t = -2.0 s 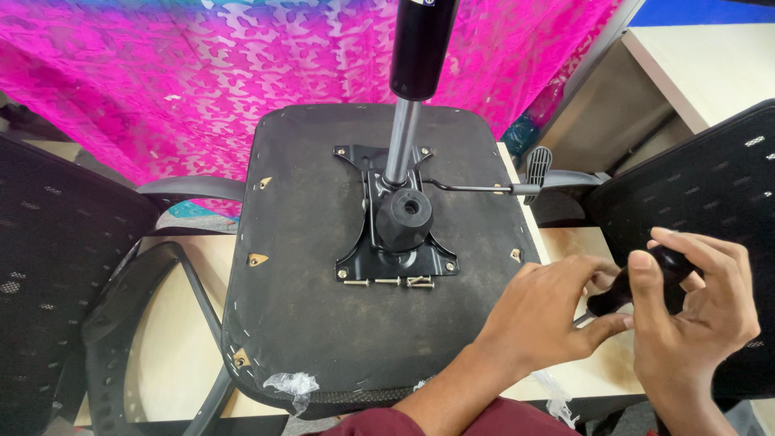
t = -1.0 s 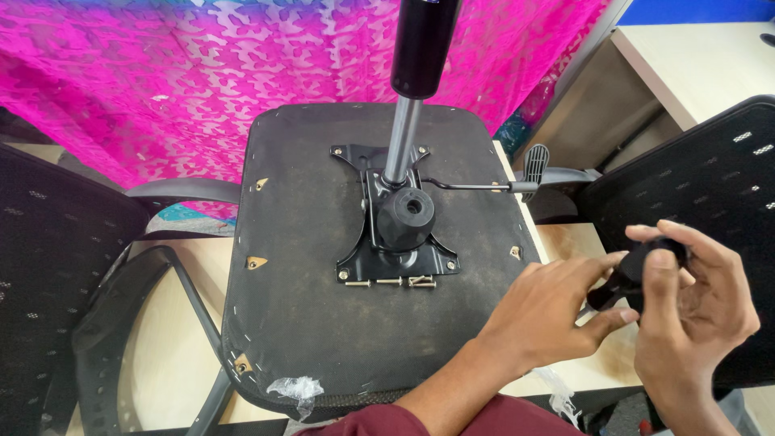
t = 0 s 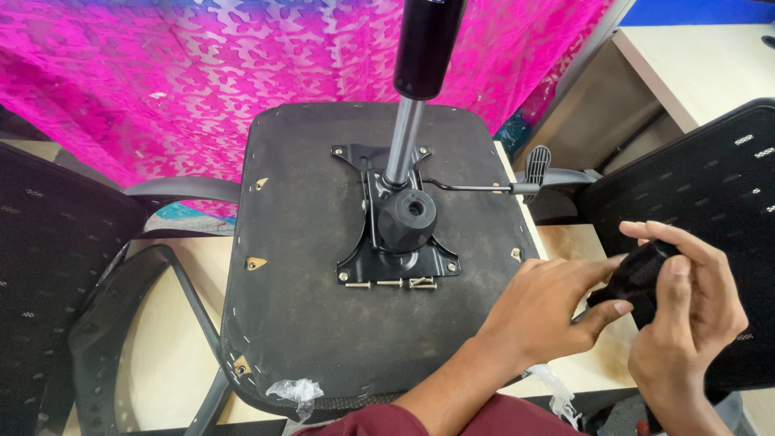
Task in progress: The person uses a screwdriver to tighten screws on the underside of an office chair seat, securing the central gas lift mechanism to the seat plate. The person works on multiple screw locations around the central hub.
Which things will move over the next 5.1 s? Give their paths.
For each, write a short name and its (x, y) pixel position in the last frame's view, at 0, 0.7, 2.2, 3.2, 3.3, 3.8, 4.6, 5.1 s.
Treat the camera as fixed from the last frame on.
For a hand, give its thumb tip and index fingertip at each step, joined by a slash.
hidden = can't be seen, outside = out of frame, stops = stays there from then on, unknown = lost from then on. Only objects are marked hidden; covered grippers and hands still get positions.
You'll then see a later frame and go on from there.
left hand: (630, 315)/(618, 278) (627, 317)/(619, 284) (632, 316)/(607, 273) (635, 319)/(612, 277) (631, 324)/(611, 271) (637, 322)/(612, 292) (633, 322)/(626, 278) (635, 333)/(614, 277)
right hand: (672, 253)/(659, 228) (668, 255)/(655, 228) (661, 260)/(658, 236) (675, 266)/(663, 237) (646, 262)/(659, 242) (660, 264)/(662, 244) (688, 268)/(669, 240) (662, 273)/(654, 249)

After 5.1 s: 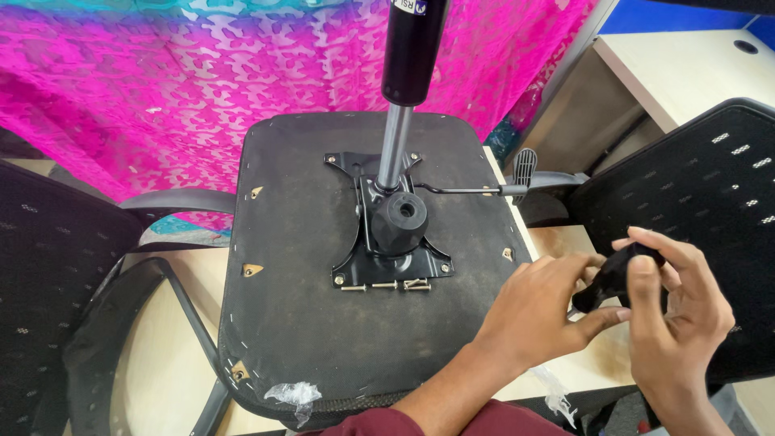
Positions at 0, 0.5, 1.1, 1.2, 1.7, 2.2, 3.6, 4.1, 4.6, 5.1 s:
black-handled screwdriver: (605, 283) (603, 285) (597, 281) (598, 285) (599, 276) (600, 286) (605, 290) (613, 293) (611, 294) (587, 260)
left hand: (621, 321)/(599, 269) (619, 312)/(596, 279) (616, 314)/(594, 259) (619, 309)/(592, 274) (610, 308)/(589, 276) (619, 312)/(593, 270) (578, 345)/(561, 281) (538, 353)/(540, 298) (453, 285)/(450, 275) (411, 292)/(402, 283)
right hand: (641, 261)/(634, 240) (620, 260)/(624, 240) (623, 260)/(625, 239) (614, 256)/(623, 238) (635, 256)/(623, 229) (617, 253)/(624, 233) (630, 255)/(643, 246) (645, 263)/(666, 252) (637, 266)/(663, 257) (617, 241)/(638, 228)

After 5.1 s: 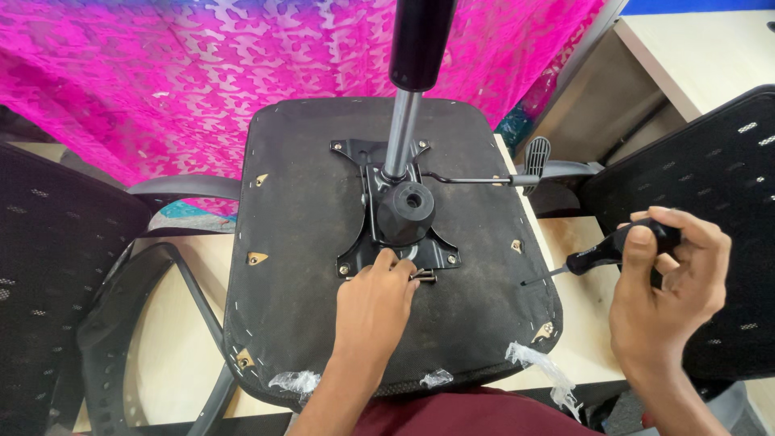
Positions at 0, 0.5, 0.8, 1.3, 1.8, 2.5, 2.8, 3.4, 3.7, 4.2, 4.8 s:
black-handled screwdriver: (602, 253) (599, 251) (600, 250) (608, 252) (606, 249) (601, 192) (594, 195) (581, 188) (574, 192) (560, 188) (557, 188)
left hand: (417, 281)/(408, 272) (414, 282)/(405, 274) (451, 279)/(442, 274) (507, 242)/(513, 240) (516, 239)/(528, 239) (524, 244)/(522, 235) (524, 247)/(522, 237) (525, 244)/(520, 236) (524, 243)/(520, 236) (517, 246)/(517, 238) (515, 247)/(513, 240)
right hand: (635, 233)/(660, 220) (627, 228)/(645, 220) (626, 225)/(644, 217) (643, 230)/(654, 220) (636, 224)/(649, 208) (625, 168)/(642, 145) (616, 171)/(629, 145) (614, 175)/(618, 135) (588, 167)/(609, 140) (579, 163)/(595, 137) (568, 159)/(592, 139)

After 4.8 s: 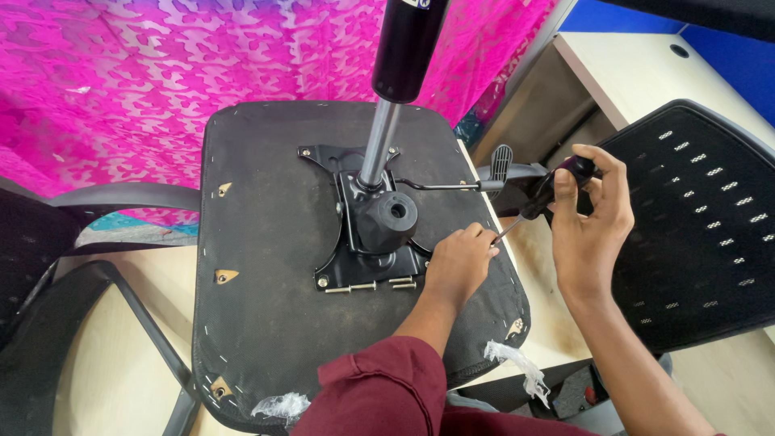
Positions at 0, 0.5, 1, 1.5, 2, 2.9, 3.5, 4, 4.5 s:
black-handled screwdriver: (545, 196) (552, 196) (553, 196) (564, 190) (558, 197) (568, 197) (558, 204) (567, 199) (556, 203)
left hand: (495, 248)/(493, 241) (501, 251)/(495, 239) (504, 243)/(499, 240) (506, 245)/(501, 238) (504, 248)/(500, 240) (503, 247)/(500, 242) (502, 248)/(500, 242) (503, 248)/(501, 241) (559, 219)/(538, 194)
right hand: (556, 170)/(575, 152) (561, 170)/(580, 143) (563, 161)/(571, 147) (594, 164)/(580, 143) (584, 168)/(585, 151) (605, 161)/(592, 140) (568, 169)/(574, 159) (602, 174)/(597, 142) (571, 170)/(580, 158)

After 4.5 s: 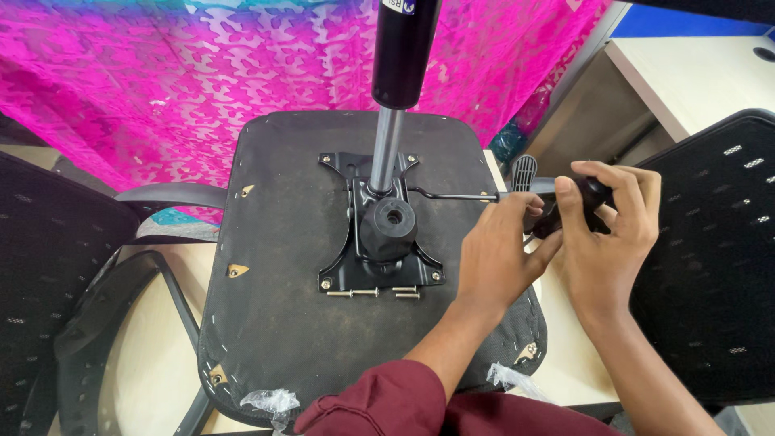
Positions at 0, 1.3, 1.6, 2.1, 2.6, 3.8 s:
black-handled screwdriver: (553, 217) (559, 207) (558, 208) (552, 209) (547, 215) (554, 201)
left hand: (562, 236)/(538, 206) (567, 224)/(557, 190) (565, 223)/(556, 187) (562, 223)/(547, 178) (558, 228)/(546, 193) (560, 226)/(547, 189)
right hand: (564, 180)/(577, 167) (592, 183)/(584, 155) (587, 179)/(574, 158) (570, 181)/(573, 152) (554, 176)/(569, 156) (579, 179)/(577, 150)

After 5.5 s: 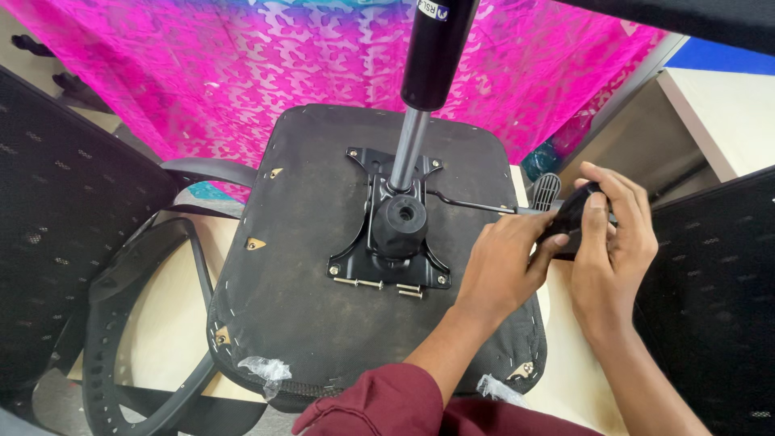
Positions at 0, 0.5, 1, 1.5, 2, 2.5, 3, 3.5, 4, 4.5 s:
black-handled screwdriver: (563, 220) (551, 225) (543, 233) (556, 218) (542, 228) (551, 220) (554, 230) (556, 231) (557, 236) (562, 240)
left hand: (567, 240)/(557, 209) (557, 254)/(545, 218) (551, 252)/(539, 228) (548, 242)/(545, 219) (548, 251)/(535, 223) (553, 242)/(545, 215) (560, 248)/(548, 214) (558, 252)/(550, 227) (510, 309)/(494, 245) (510, 311)/(496, 244)
right hand: (592, 197)/(584, 172) (568, 190)/(574, 168) (551, 194)/(564, 179) (578, 197)/(574, 172) (551, 187)/(563, 167) (573, 196)/(571, 170) (572, 196)/(583, 173) (572, 200)/(578, 183) (589, 212)/(583, 180) (583, 205)/(596, 190)

